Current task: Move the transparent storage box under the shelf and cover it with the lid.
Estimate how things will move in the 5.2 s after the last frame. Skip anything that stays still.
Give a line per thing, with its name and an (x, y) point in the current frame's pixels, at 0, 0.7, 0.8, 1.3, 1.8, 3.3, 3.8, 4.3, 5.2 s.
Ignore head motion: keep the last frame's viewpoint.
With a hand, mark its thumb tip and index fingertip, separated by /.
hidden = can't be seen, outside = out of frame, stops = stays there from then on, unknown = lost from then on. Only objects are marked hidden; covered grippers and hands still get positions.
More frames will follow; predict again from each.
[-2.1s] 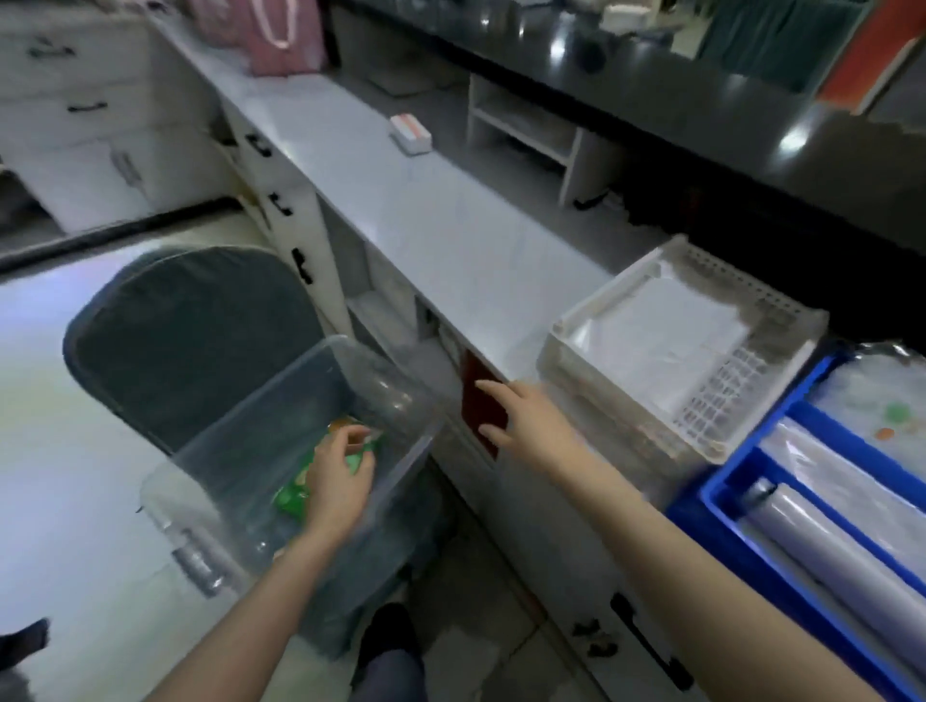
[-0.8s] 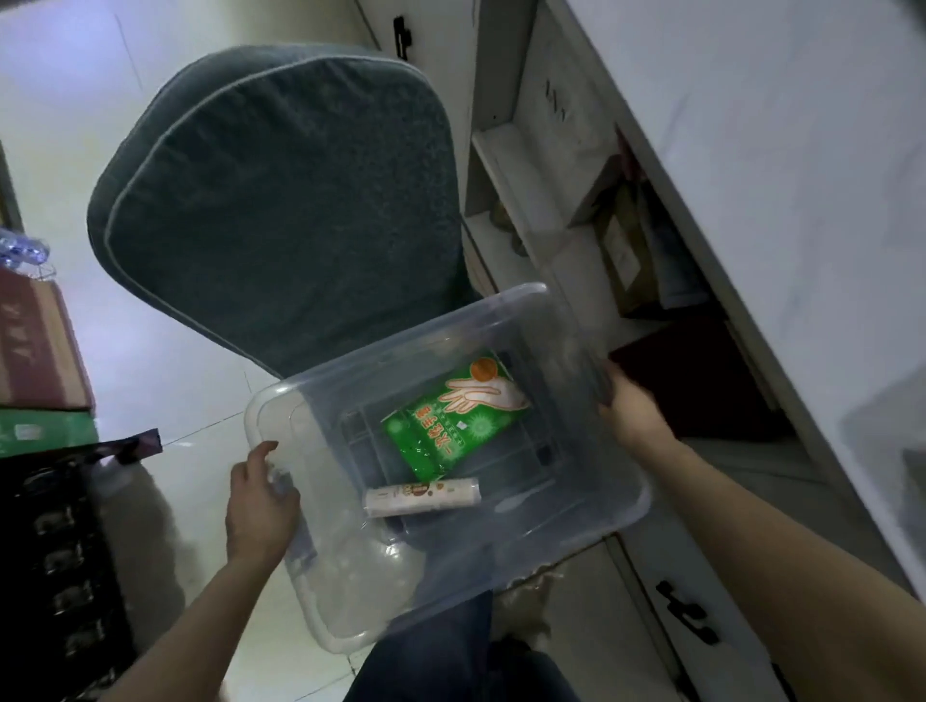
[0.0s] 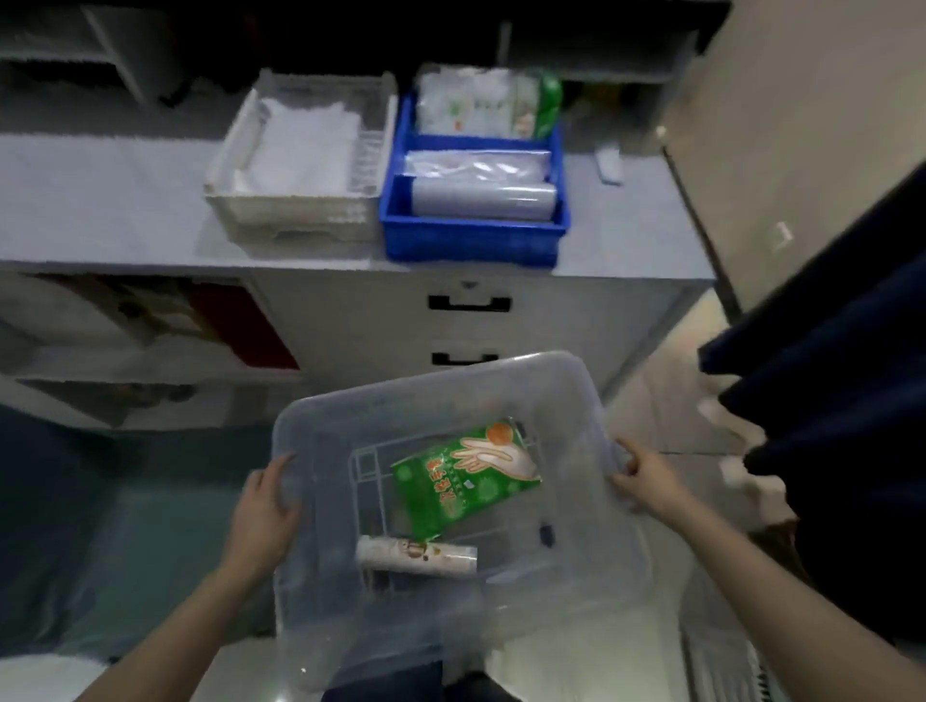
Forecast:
transparent storage box: (456, 518) outside outside (907, 233) (807, 140) outside outside outside (530, 4)
left hand: (293, 504)/(293, 455) (789, 327)/(801, 304) (801, 300)/(812, 275) (767, 186)/(772, 167) (710, 113)/(707, 98) outside outside outside outside
right hand: (612, 478)/(612, 443) outside outside outside (900, 119)/(893, 131) outside outside outside outside

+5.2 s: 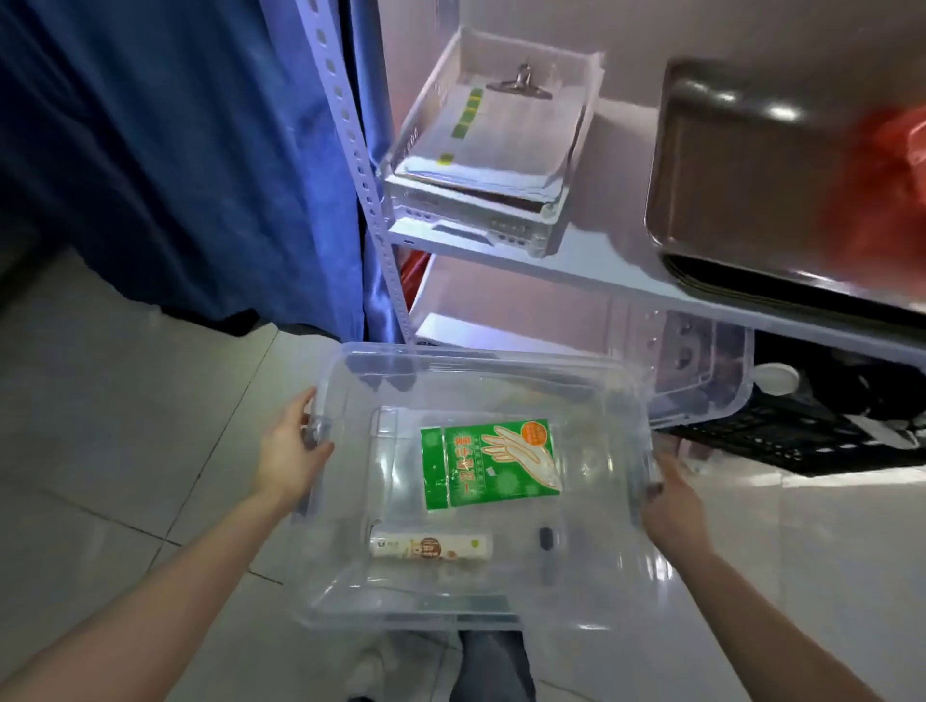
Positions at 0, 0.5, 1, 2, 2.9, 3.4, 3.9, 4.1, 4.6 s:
transparent storage box: (477, 489) (481, 464) stops
transparent box lid: (687, 362) (687, 362) (687, 362) (624, 425) (494, 461) (501, 466) (488, 454) stops
left hand: (328, 444)/(314, 389) (398, 435)/(393, 406) (416, 426)/(412, 394) (574, 460)/(597, 424) (461, 511)/(472, 509) (408, 481)/(405, 456) (389, 472)/(385, 455) (389, 470)/(386, 450) (391, 455)/(382, 435)
right hand: (642, 488)/(651, 453) (585, 495)/(593, 462) (592, 475)/(619, 457) (629, 530)/(655, 517) (574, 529)/(591, 520) (580, 530)/(604, 514) (572, 513)/(592, 496) (573, 503)/(592, 485) (575, 498)/(590, 485)

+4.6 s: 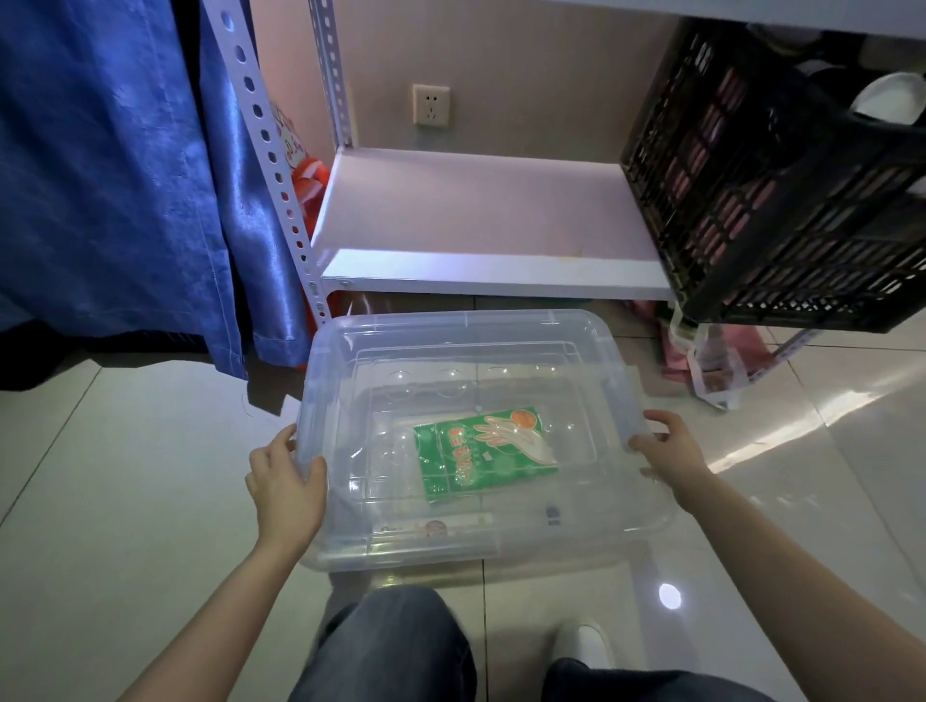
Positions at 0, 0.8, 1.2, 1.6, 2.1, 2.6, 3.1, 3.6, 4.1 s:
transparent storage box: (477, 446) (477, 446) (472, 451) (474, 458) (495, 416) (527, 272) (523, 213) (524, 193) (510, 176)
transparent box lid: (477, 434) (474, 438) (472, 439) (474, 446) (496, 392) (530, 215) (523, 148) (528, 123) (521, 113)
left hand: (316, 459)/(292, 431) (330, 448)/(273, 439) (317, 436)/(303, 435) (329, 470)/(293, 432) (292, 420)/(248, 356) (322, 214)/(289, 147) (390, 99)/(377, 92) (426, 124)/(416, 109) (437, 158)/(439, 83)
right hand: (632, 443)/(642, 420) (624, 416)/(656, 411) (627, 423)/(635, 423) (630, 446)/(650, 418) (711, 444)/(743, 387) (772, 261)/(802, 210) (728, 130)/(749, 111) (663, 171)/(665, 126) (633, 162)/(638, 100)

